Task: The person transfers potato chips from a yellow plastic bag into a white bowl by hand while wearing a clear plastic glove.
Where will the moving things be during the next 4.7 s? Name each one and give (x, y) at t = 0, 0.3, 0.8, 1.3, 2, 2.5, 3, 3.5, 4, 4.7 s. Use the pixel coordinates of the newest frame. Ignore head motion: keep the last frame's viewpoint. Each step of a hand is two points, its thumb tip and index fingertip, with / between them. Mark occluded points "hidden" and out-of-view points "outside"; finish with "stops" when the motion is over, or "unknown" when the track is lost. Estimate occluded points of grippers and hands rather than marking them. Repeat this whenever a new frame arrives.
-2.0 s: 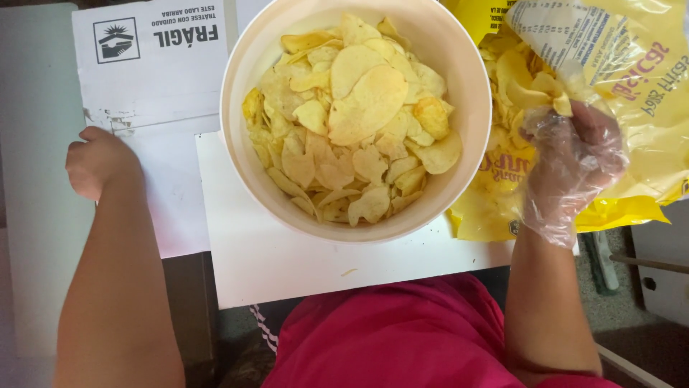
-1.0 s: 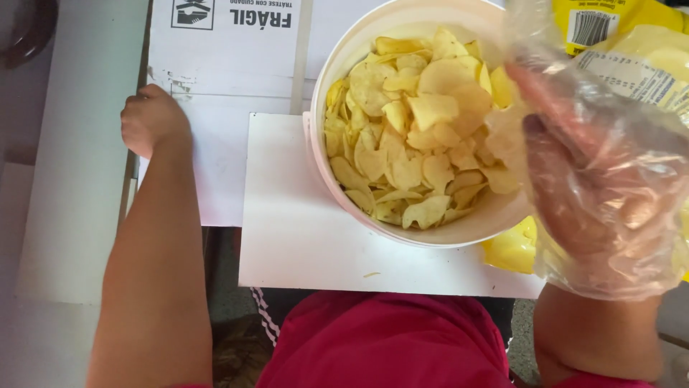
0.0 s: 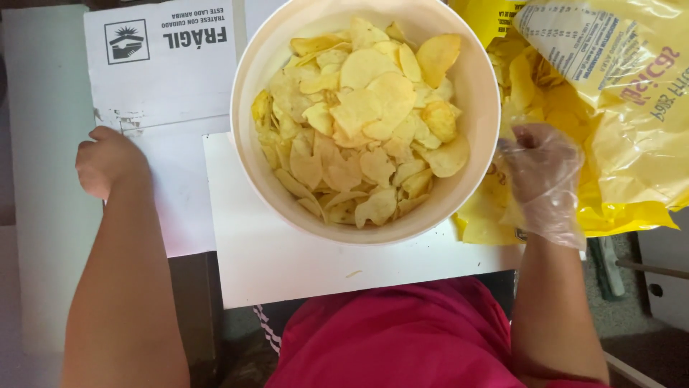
handful of potato chips: hidden hidden (534, 76) (591, 55) (353, 106) (371, 105) (344, 101) (347, 107) stops
right hand: (501, 135)/(506, 144) (525, 88)/(531, 92) (513, 100)/(532, 91) (581, 68)/(607, 51) (459, 130)/(389, 95) (409, 196)/(388, 150) (371, 169)/(366, 147) (396, 220)/(353, 169) (501, 167)/(532, 138) (544, 156)/(531, 164)

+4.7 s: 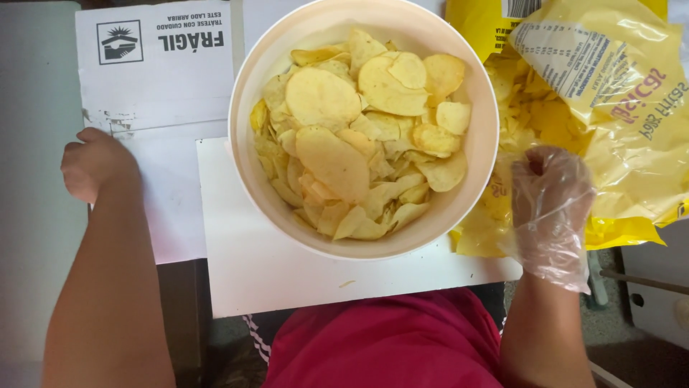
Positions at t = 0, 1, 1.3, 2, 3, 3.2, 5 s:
handful of potato chips: (535, 160) (390, 96) (390, 96) (390, 96) (390, 96) (390, 96) hidden
handful of potato chips: hidden hidden hidden hidden (528, 143) (532, 148) (361, 92)
left hand: (87, 150)/(91, 152) (90, 130)/(103, 143) (84, 130)/(102, 143) (81, 132)/(100, 145) (81, 135)/(102, 147) (82, 137)/(102, 147) (86, 134)/(108, 147)
right hand: (531, 169)/(519, 176) (519, 62)/(512, 35) (544, 100)/(551, 71) (495, 162)/(522, 142) (520, 150)/(519, 140) (525, 146)/(530, 136) (556, 135)/(537, 149)

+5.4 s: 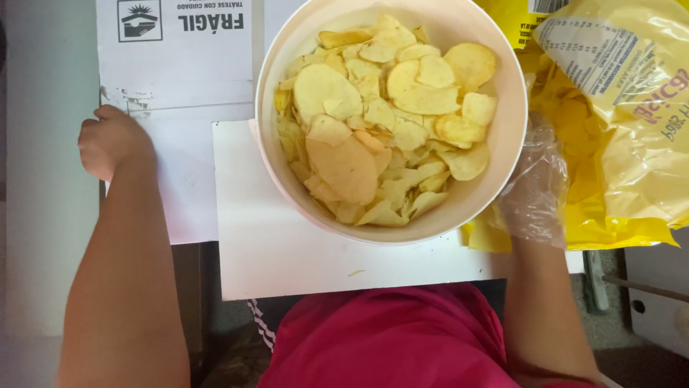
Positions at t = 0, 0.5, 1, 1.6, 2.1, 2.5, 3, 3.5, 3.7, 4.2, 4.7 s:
handful of potato chips: hidden hidden hidden (567, 130) (544, 145) (578, 140) (422, 59) (415, 77) (413, 84) (408, 97) (408, 97)
left hand: (94, 119)/(113, 129) (91, 117)/(112, 130) (88, 116)/(109, 128) (89, 115)/(112, 130) (90, 116)/(112, 130) (114, 140)/(100, 123) (94, 110)/(112, 125) stops
right hand: (491, 151)/(521, 124) (502, 135)/(531, 98) (553, 133)/(557, 109) (576, 143)/(570, 113) (586, 133)/(565, 98) (597, 127)/(601, 108) (480, 65)/(448, 27) (373, 158)/(341, 150) (382, 166)/(354, 141) (567, 140)/(569, 128) (534, 147)/(536, 148)

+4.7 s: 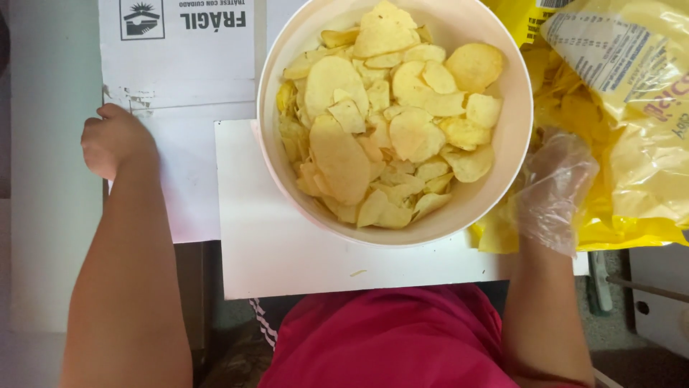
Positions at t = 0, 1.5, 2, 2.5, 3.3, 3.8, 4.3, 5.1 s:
handful of potato chips: hidden (612, 123) (425, 160) (417, 154) stops
right hand: (539, 149)/(542, 151) (626, 132)/(621, 135) (492, 138)/(487, 106) (476, 207)/(446, 189) (513, 100)/(546, 67) (549, 126)/(552, 136) (526, 122)/(528, 122) (586, 139)/(595, 128)

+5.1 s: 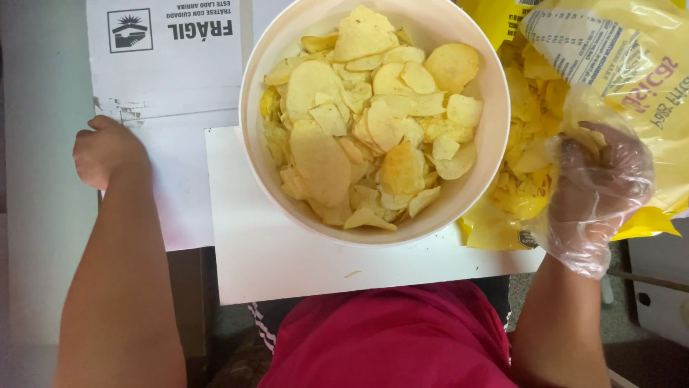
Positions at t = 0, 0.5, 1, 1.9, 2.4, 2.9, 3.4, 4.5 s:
handful of potato chips: (587, 140) (536, 60) (409, 106) stops
handful of potato chips: hidden hidden hidden hidden (540, 146) (607, 67) (345, 65) (345, 65)
right hand: (575, 138)/(583, 127) (524, 60)/(544, 6) (552, 119)/(554, 54) (508, 170)/(521, 165) (541, 161)/(550, 140) (586, 109)/(607, 75) (359, 53)/(341, 24) (501, 163)/(518, 151)

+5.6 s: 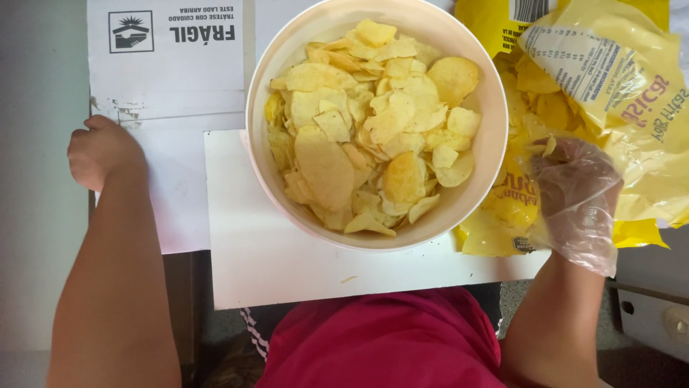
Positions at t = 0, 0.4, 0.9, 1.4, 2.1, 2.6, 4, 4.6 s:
handful of potato chips: (547, 147) (559, 147) (456, 102) (342, 133) stops
right hand: (541, 157)/(537, 147) (545, 155)/(550, 144) (443, 105)/(450, 78) (471, 141)/(504, 26) (472, 232)/(515, 155) (508, 184)/(506, 182) (526, 196)/(502, 138) (469, 146)/(503, 79)

